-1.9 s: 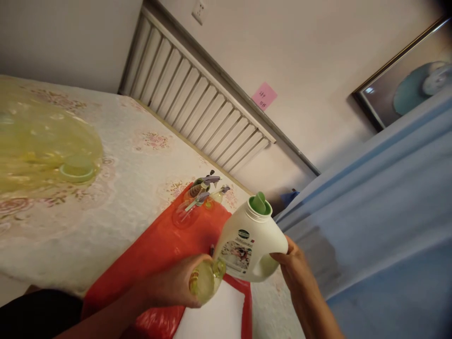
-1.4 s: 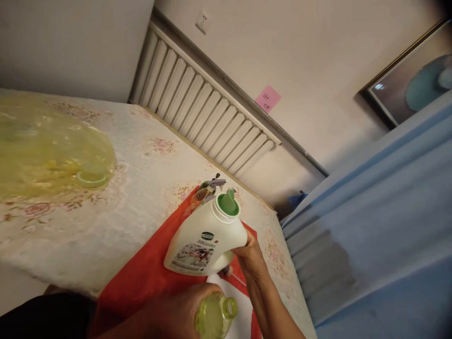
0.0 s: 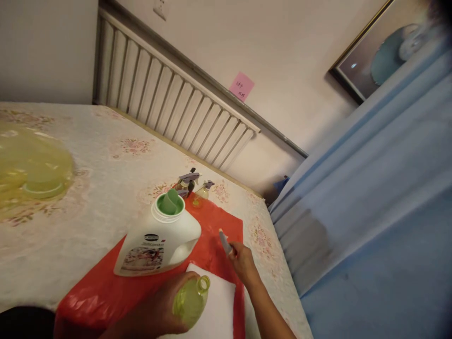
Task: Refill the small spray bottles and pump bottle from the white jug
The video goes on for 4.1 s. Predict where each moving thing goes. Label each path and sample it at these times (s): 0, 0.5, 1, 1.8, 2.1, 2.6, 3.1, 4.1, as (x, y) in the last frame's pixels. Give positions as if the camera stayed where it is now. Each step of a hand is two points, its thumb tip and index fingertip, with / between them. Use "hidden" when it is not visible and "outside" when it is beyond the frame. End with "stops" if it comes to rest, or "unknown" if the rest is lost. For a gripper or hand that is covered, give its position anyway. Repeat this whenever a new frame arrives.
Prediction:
yellow translucent spray bottle: hidden (209, 269) (218, 250) (217, 251) stops
gray trigger spray head with tube: (226, 244) (282, 254) (302, 257) (283, 225) (262, 226) (241, 235) stops
right hand: (231, 252)/(225, 252) (267, 262)/(263, 250) (282, 260)/(277, 248) (265, 229)/(260, 222) (248, 231)/(245, 227) (231, 244)/(230, 241) (232, 243)/(230, 239) (231, 246)/(229, 243)

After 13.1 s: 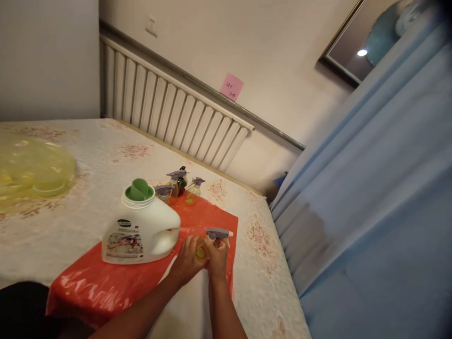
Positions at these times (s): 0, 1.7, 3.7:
yellow translucent spray bottle: (201, 250) (207, 247) (235, 214)
gray trigger spray head with tube: (218, 234) (226, 226) (248, 202)
left hand: (206, 254)/(203, 237) (189, 268)/(192, 270) (190, 267)/(192, 267)
right hand: (206, 238)/(209, 233) (204, 244)/(215, 234) (228, 227)/(228, 223)

